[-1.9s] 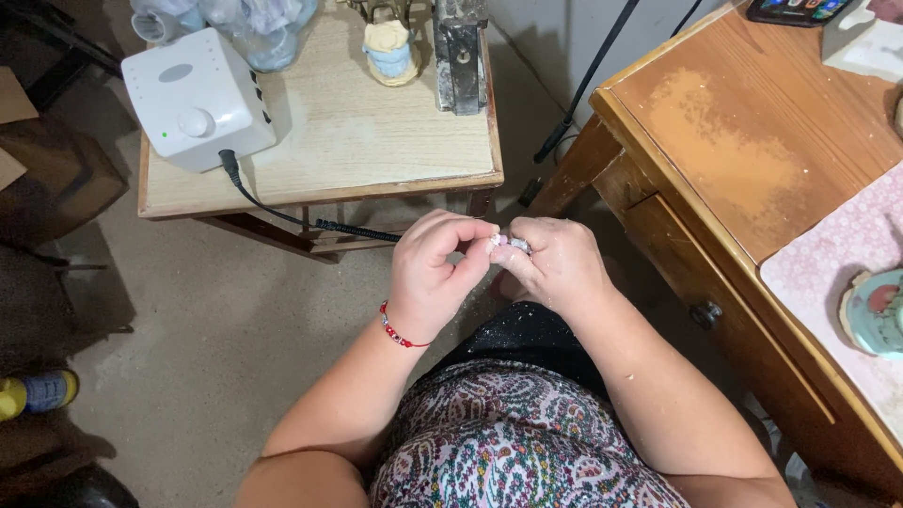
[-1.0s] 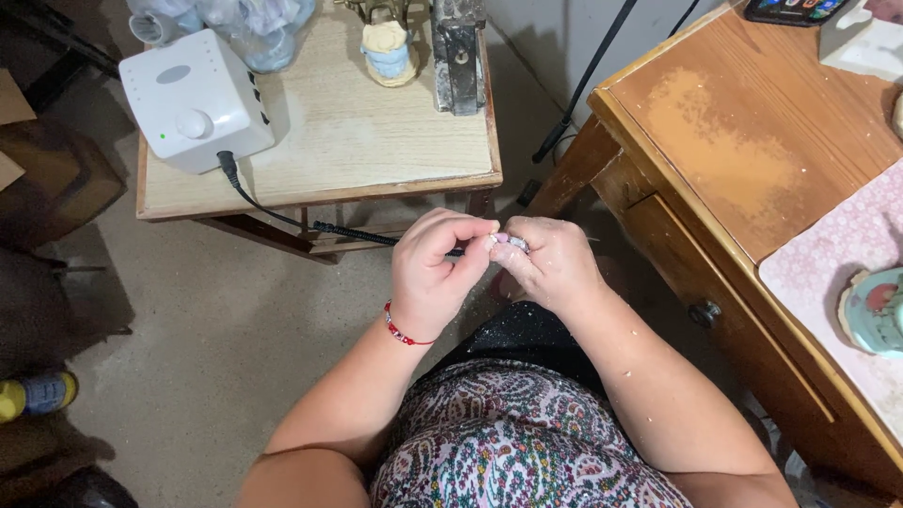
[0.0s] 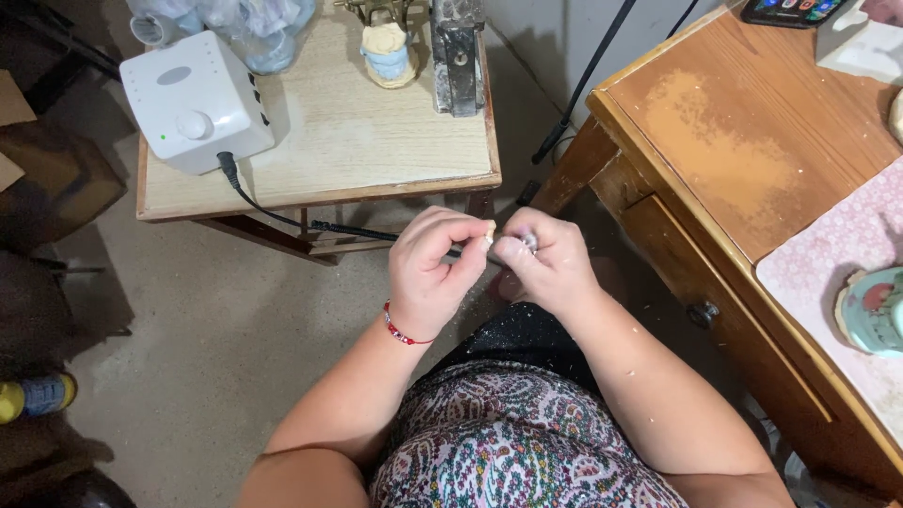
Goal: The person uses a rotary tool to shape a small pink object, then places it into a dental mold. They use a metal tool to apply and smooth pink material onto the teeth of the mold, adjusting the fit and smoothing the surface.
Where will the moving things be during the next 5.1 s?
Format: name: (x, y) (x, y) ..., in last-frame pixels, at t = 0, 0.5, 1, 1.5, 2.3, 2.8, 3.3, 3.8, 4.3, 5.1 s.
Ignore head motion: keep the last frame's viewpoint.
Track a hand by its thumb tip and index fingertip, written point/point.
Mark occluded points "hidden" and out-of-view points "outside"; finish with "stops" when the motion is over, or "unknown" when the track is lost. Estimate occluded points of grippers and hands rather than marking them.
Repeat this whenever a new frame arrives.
rotary handpiece with pink grinding tip: (529, 243) (546, 238) (549, 243) (554, 260) (521, 282) stops
small ivory denture tooth: (488, 236) (493, 244) (498, 261) (494, 271) (496, 291) (495, 290) stops
left hand: (484, 231)/(488, 226) (490, 238)/(489, 239) (489, 250)/(485, 267) (491, 254)/(484, 271) (512, 295)/(489, 290) (510, 294)/(488, 288) (510, 287)/(490, 285) stops
right hand: (499, 239)/(507, 251) (498, 244)/(494, 247) (496, 261)/(499, 265) (502, 266)/(494, 271) (492, 319)/(508, 292) (487, 310)/(511, 295) (488, 307)/(509, 290) (489, 304)/(516, 282) (496, 302)/(524, 280) (490, 296)/(510, 285)

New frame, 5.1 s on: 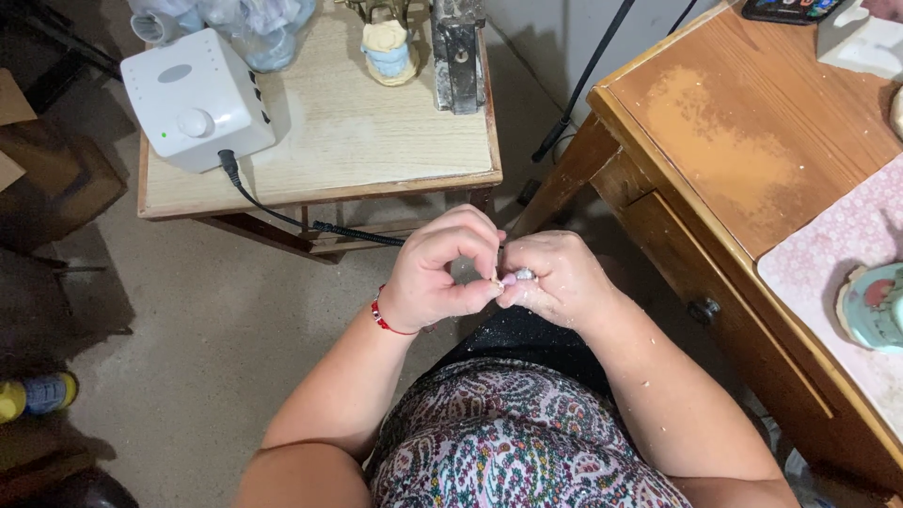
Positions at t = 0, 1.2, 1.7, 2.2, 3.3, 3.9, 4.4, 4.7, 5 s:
rotary handpiece with pink grinding tip: (523, 275) (538, 247) (537, 248) (534, 247) (472, 231) (387, 136) (342, 107) (363, 127) (363, 127)
small ivory denture tooth: (497, 282) (499, 262) (492, 259) (489, 258) hidden hidden hidden hidden hidden
left hand: (512, 285)/(490, 279) (498, 267)/(497, 260) (494, 261)/(488, 258) (487, 259)/(483, 258) (361, 199)/(359, 196) (280, 133)/(298, 136) (292, 140)/(293, 135) (553, 406)/(560, 379) (336, 172)/(327, 158)
right hand: (491, 295)/(511, 283) (500, 263)/(499, 265) (493, 262)/(496, 270) (490, 264)/(487, 266) (456, 243)/(452, 239) (374, 140)/(370, 121) (338, 106)/(335, 99) (306, 142)/(304, 135) (425, 225)/(417, 215)

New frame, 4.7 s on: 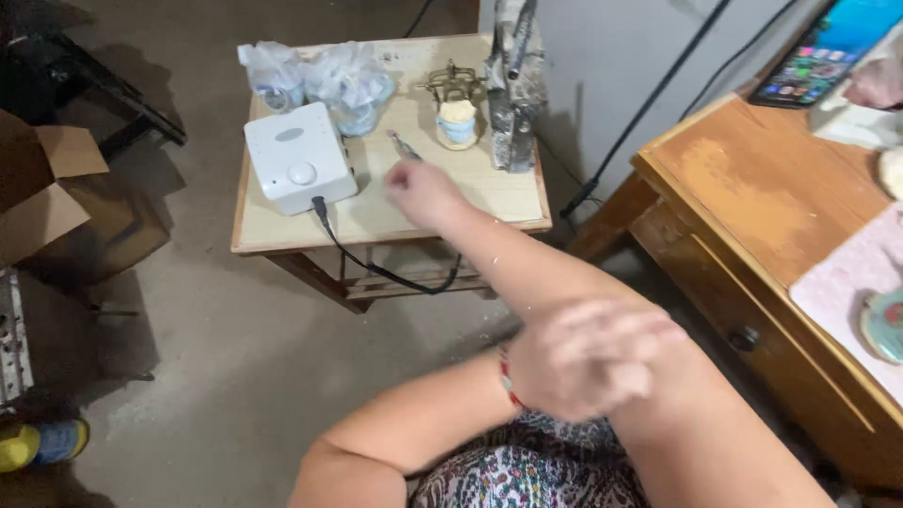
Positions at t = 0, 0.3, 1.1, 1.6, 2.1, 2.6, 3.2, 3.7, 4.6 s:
brass articulator with teal dental molds: (885, 325) (885, 325) (885, 325) (885, 325) (885, 325) outside outside outside (841, 302)
left hand: (647, 390)/(648, 370) (420, 215)/(414, 203) outside outside outside outside outside outside outside
right hand: (390, 191)/(385, 186) (489, 262)/(479, 254) outside outside outside outside outside outside outside

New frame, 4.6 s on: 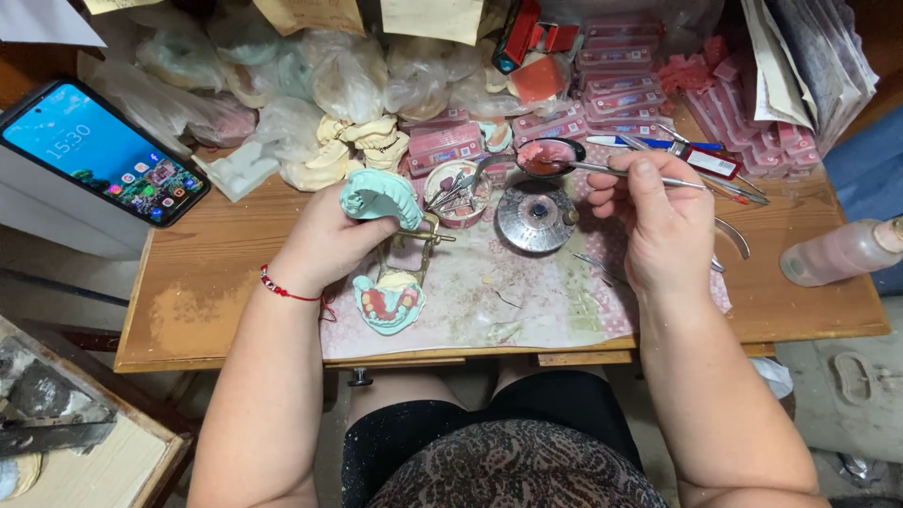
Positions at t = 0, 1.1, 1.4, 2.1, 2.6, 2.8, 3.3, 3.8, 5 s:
brass articulator with teal dental molds: (395, 251) (394, 250) (394, 250) (394, 250) (405, 243) (418, 228) (416, 231) (411, 226) (412, 220)
slim metal wax spatula: (628, 174) (638, 185) (639, 197) (656, 186) (623, 215) (622, 220) (508, 303) (500, 329) (542, 301)
left hand: (401, 227)/(402, 201) (400, 222)/(400, 202) (401, 221)/(401, 203) (390, 220)/(404, 209) (398, 202)/(401, 212) (412, 187)/(418, 193) (411, 195)/(406, 203) (404, 188)/(405, 190) (398, 185)/(406, 180)
right hand: (640, 157)/(617, 161) (640, 180)/(623, 171) (640, 188)/(619, 181) (683, 179)/(658, 178) (641, 210)/(619, 210) (646, 212)/(627, 213) (537, 311)/(515, 305) (519, 348)/(503, 337) (555, 315)/(542, 303)

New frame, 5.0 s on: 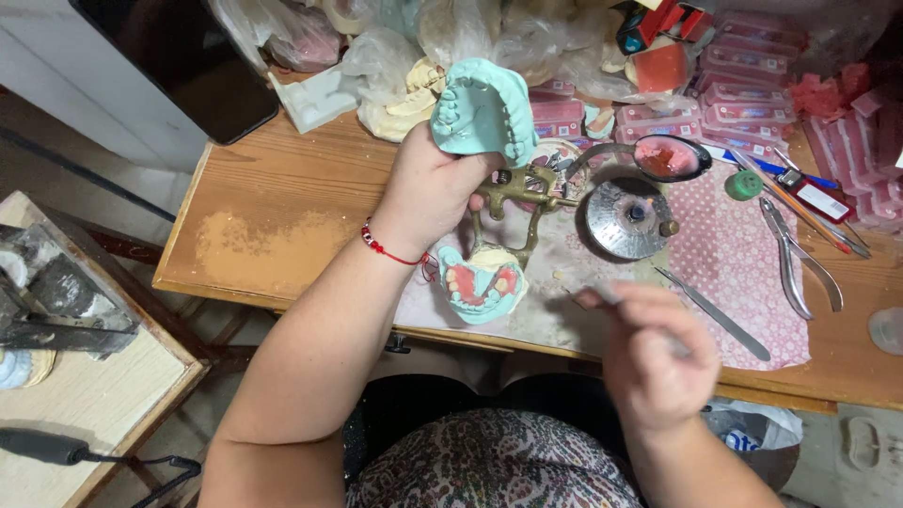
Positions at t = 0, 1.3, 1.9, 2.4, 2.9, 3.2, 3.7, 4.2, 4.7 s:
brass articulator with teal dental molds: (497, 198) (485, 217) stops
slim metal wax spatula: (635, 317) (790, 234) (795, 211) (730, 221) (816, 190) (808, 195) (814, 200) (823, 216) (839, 216)
left hand: (491, 157)/(502, 153) (501, 183)/(515, 170) (501, 183)/(517, 166) (511, 186)/(514, 163) (501, 184)/(516, 168) (503, 186)/(515, 168) (505, 185)/(516, 167) stops
right hand: (639, 333)/(626, 317) (818, 226)/(771, 217) (812, 201)/(787, 195) (761, 212)/(724, 209) (848, 177)/(814, 177) (834, 181)/(807, 178) (839, 188)/(814, 187) (848, 202)/(802, 198) (865, 227)/(822, 204)

